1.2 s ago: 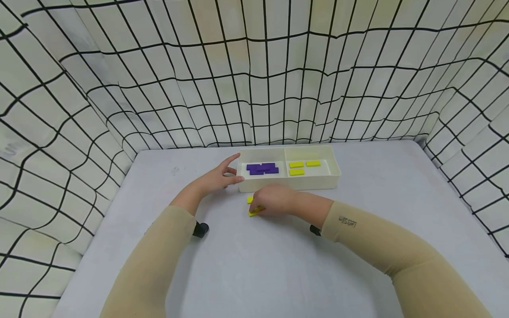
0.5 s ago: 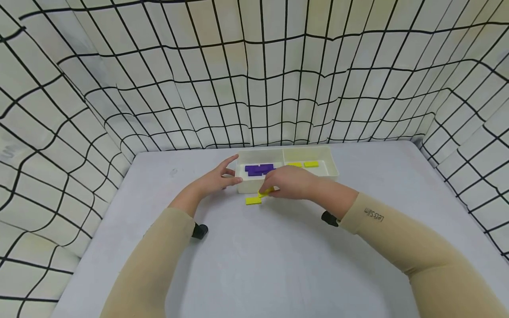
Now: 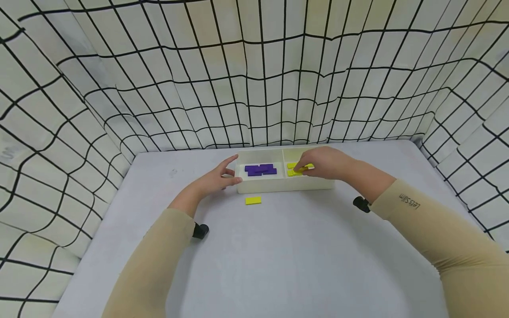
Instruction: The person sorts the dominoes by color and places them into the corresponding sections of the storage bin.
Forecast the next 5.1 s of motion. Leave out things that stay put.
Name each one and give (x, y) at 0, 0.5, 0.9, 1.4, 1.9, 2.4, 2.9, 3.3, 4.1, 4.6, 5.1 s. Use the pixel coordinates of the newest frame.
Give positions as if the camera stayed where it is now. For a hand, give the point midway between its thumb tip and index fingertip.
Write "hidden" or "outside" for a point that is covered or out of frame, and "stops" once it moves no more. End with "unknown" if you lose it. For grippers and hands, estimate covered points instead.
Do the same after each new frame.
right hand: (289, 174) (301, 170) (300, 170) (300, 171) (299, 168) (290, 167) (274, 179) (260, 188) (246, 204) stops

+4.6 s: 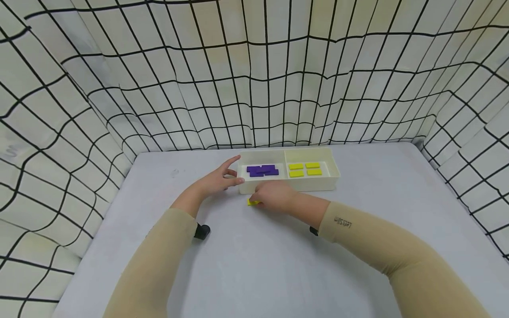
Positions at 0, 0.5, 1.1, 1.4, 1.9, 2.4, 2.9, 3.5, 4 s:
yellow domino: (254, 202) (254, 202) (258, 200) (267, 191) (306, 170) (313, 164) (310, 166) stops
right hand: (244, 206) (245, 205) (249, 203) (259, 195) (289, 176) (300, 168) (297, 168) (295, 169) (296, 164)

